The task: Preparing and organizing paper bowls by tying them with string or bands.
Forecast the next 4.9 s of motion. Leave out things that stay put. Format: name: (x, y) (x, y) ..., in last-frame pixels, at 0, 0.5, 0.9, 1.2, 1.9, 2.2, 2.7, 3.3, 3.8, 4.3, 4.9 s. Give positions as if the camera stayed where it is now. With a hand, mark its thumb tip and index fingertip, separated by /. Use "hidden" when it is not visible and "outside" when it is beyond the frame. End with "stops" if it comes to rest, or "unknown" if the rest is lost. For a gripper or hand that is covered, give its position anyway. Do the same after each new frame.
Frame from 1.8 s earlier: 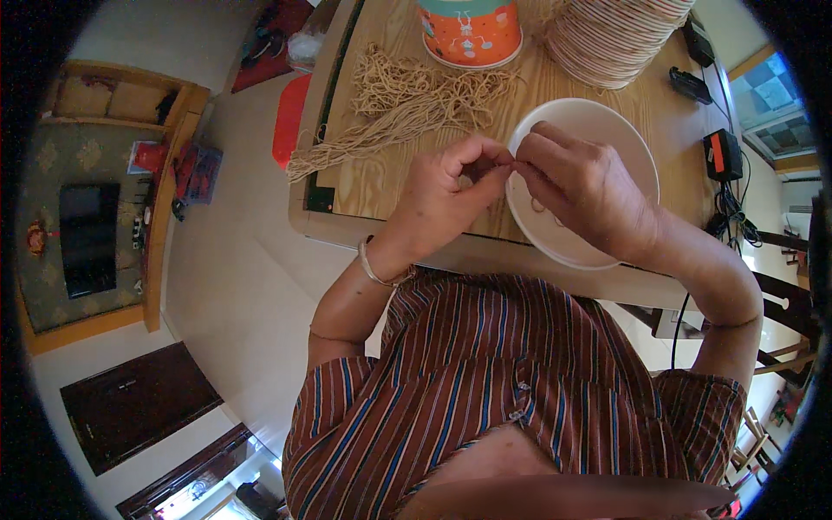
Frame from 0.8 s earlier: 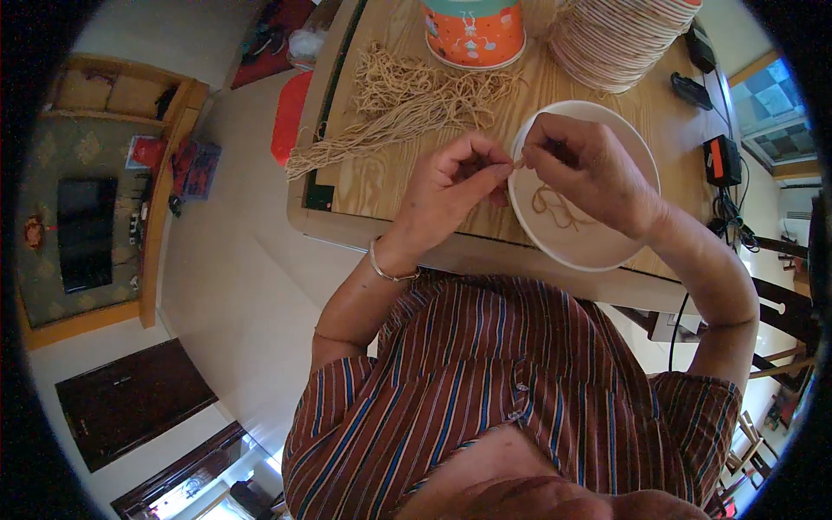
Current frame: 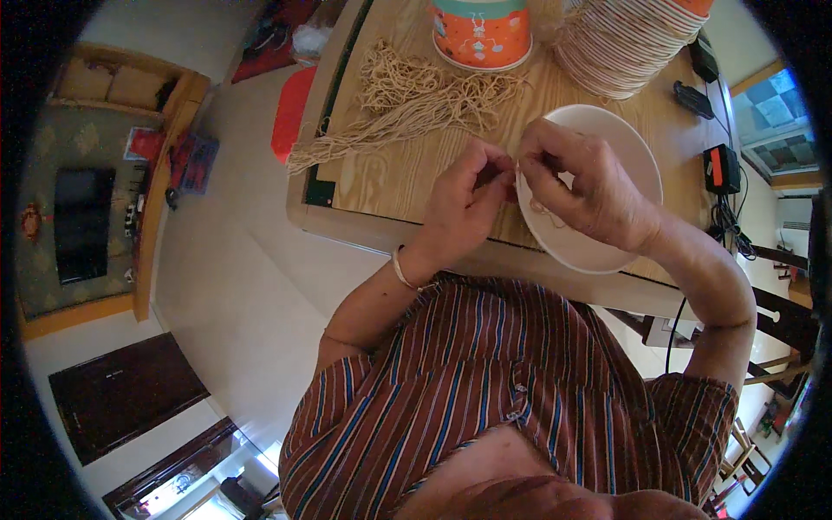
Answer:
orange paper bowl with white interior: (589, 188) (588, 187) (587, 186) (584, 185) (588, 190) (597, 193) (591, 198) (543, 178) (551, 177) stops
single tan string: (551, 212) (548, 204) (545, 202) (546, 203) (550, 218) (557, 218) (559, 216) (608, 165) (581, 174) (609, 160) (612, 136)
left hand: (506, 174)/(507, 168) (508, 169)/(509, 155) (513, 167)/(506, 160) (509, 169)/(502, 162) (509, 182)/(506, 174) (509, 183)/(505, 175) (493, 182)/(516, 159) (560, 284)/(579, 255) (549, 166)/(557, 130) (409, 50)/(430, 38) (535, 116)/(557, 91)
right hand: (530, 162)/(537, 163) (530, 149)/(540, 150) (518, 155)/(533, 157) (536, 155)/(539, 150) (545, 181)/(552, 174) (557, 185)/(561, 174) (566, 159)/(565, 145) (574, 105)/(569, 106) (586, 84)/(567, 97) (622, 76)/(599, 84) (621, 91)/(612, 104)

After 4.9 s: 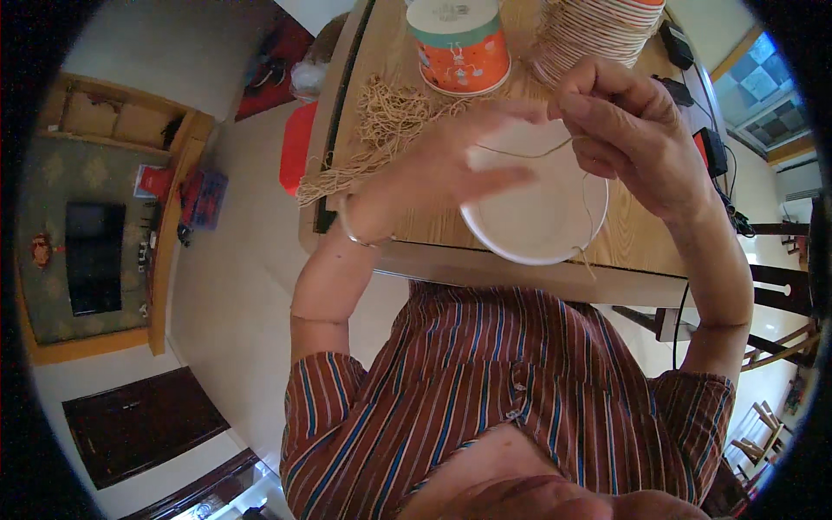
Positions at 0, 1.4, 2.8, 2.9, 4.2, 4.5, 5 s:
single tan string: (569, 140) (532, 197) (545, 193) (546, 194) (518, 177) (509, 169) (507, 166)
left hand: (507, 134)/(525, 108) (472, 157)/(471, 152) (493, 128)/(491, 158) (492, 128)/(491, 156) (488, 167)/(485, 161) stops
right hand: (571, 98)/(566, 112) (509, 164)/(505, 138) (523, 145)/(524, 145) (523, 145)/(523, 145) (511, 172)/(516, 165) (521, 185)/(520, 170) (517, 180)/(525, 170)

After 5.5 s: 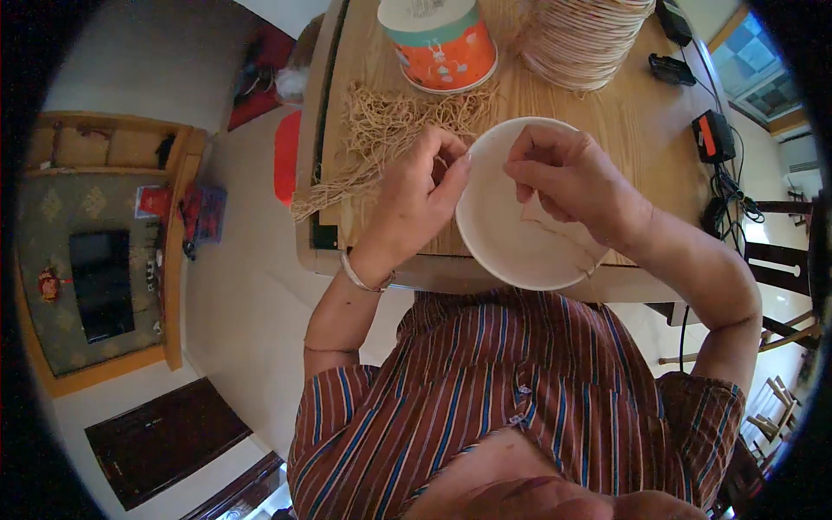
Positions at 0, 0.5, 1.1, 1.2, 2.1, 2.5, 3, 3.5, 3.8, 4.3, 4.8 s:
orange paper bowl with white interior: (534, 203) (557, 218) (558, 217) (558, 217) (557, 218) (557, 220) (558, 221) (564, 222) (569, 211) (588, 191) (594, 193)
single tan string: (524, 216) (529, 236) (533, 233) (533, 233) (532, 233) (532, 226) (506, 183) (499, 186) (513, 160) (535, 150) (542, 204)
left hand: (469, 163)/(459, 155) (484, 198)/(473, 199) (485, 167)/(490, 150) (485, 164)/(490, 153) (484, 167)/(493, 158) (479, 174)/(487, 162) (441, 139)/(449, 135) (503, 142)/(510, 135) (513, 146)/(520, 140) (523, 158)/(535, 143) (527, 211)/(542, 201)
right hand: (510, 170)/(517, 173) (519, 193)/(515, 196) (519, 185)/(514, 186) (519, 185)/(514, 186) (511, 182)/(508, 185) (508, 181)/(506, 187) (508, 197)/(507, 201) (516, 204)/(508, 180) (532, 207)/(510, 171) (536, 181)/(550, 183) (527, 172)/(540, 199)

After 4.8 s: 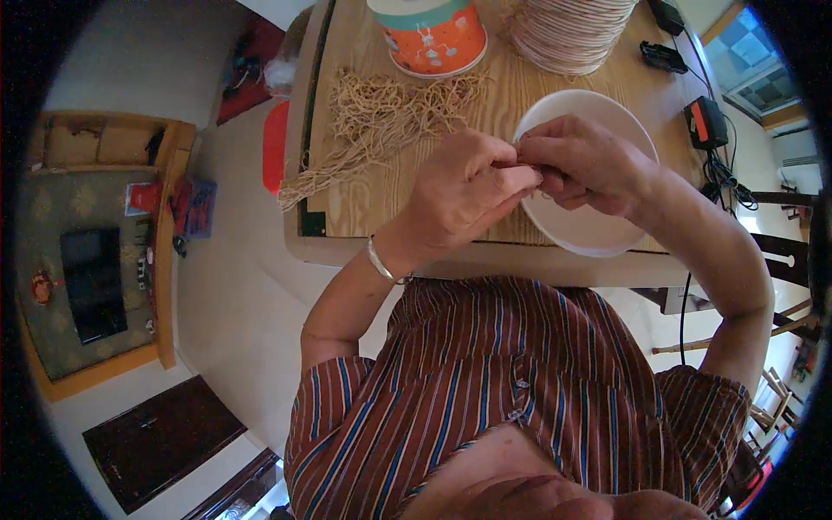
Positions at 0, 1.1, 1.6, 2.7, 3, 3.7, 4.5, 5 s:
single tan string: (534, 183) (625, 173) (629, 171) (518, 159) (521, 165) (624, 160) stops
left hand: (519, 191)/(534, 179) (499, 164)/(503, 151) (499, 164)/(510, 149) (504, 163)/(504, 154) stops
right hand: (518, 151)/(532, 178) (526, 169)/(531, 153) (529, 158)/(531, 147) (526, 162)/(528, 164) (529, 160)/(528, 162) (536, 166)/(536, 152) (536, 170)/(533, 158) (541, 188)/(531, 163)

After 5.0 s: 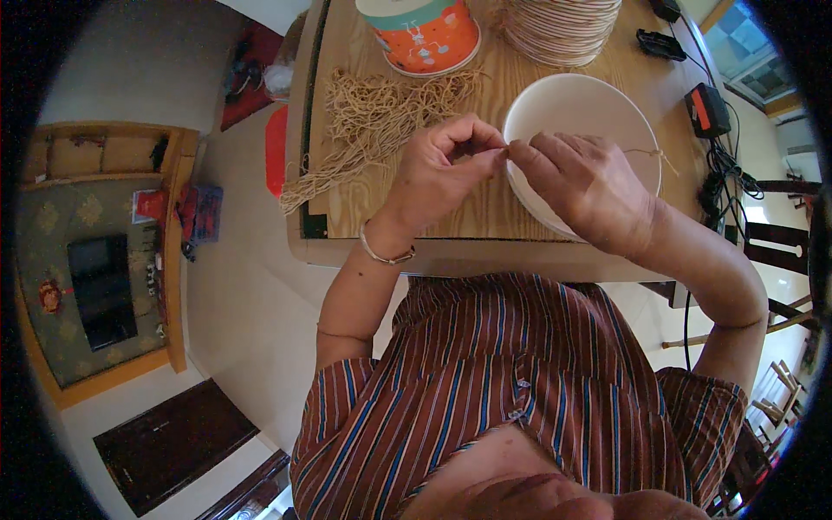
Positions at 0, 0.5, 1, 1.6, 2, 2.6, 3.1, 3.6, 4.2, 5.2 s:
orange paper bowl with white interior: (582, 157) (586, 158) (587, 158) (590, 161) (592, 160) (594, 159) (594, 159) (590, 159) (597, 156) (599, 154)
single tan string: (625, 151) (637, 148) (560, 177) (527, 163) (534, 169) (525, 161) (522, 161) (513, 161) (524, 184) (540, 157)
left hand: (500, 157)/(502, 150) (507, 164)/(505, 156) (514, 172)/(508, 161) (506, 162)/(510, 157) (511, 163)/(515, 156) (518, 172)/(518, 154) (513, 169)/(510, 162) (510, 175)/(506, 161) (518, 180)/(518, 167) (524, 174)/(521, 165)
right hand: (537, 183)/(525, 158) (533, 158)/(533, 155) (530, 155)/(530, 163) (529, 171)/(529, 165) (532, 160)/(540, 154) (527, 155)/(537, 152) (531, 158)/(548, 153) (523, 158)/(552, 144) (512, 160)/(541, 150) (539, 147)/(527, 137)

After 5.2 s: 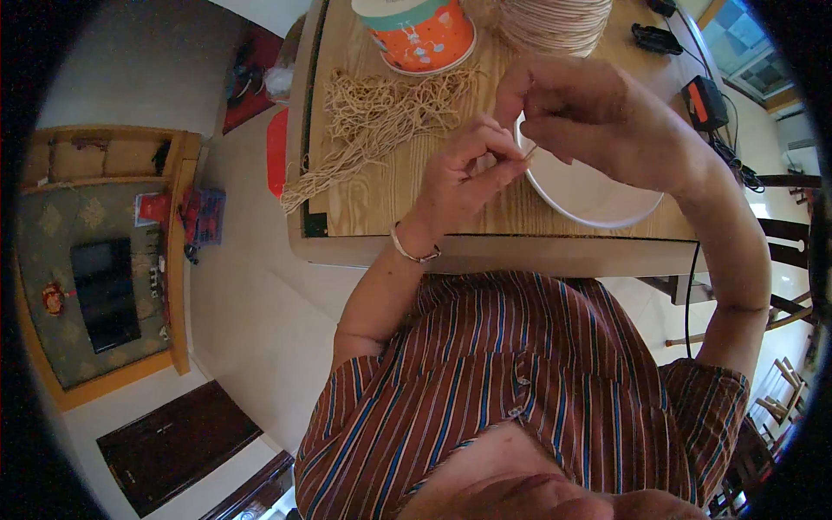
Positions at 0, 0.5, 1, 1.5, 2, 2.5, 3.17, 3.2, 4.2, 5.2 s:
orange paper bowl with white interior: (591, 146) (597, 155) (593, 160) (590, 162) (584, 165) (576, 178) outside outside hidden hidden
single tan string: (532, 151) (547, 121) (597, 62) (594, 80) (657, 170) (647, 188) hidden hidden hidden outside
left hand: (519, 169)/(515, 160) (526, 163)/(514, 156) (508, 145)/(499, 145) (499, 140)/(503, 141) (514, 141)/(503, 125) (501, 154)/(497, 154) (242, 26)/(220, 39) outside/(181, 13) unknown
right hand: (527, 140)/(516, 130) (565, 103)/(559, 87) (603, 65)/(606, 71) (584, 111)/(578, 112) (642, 84)/(666, 105) (636, 169)/(654, 198) outside unknown

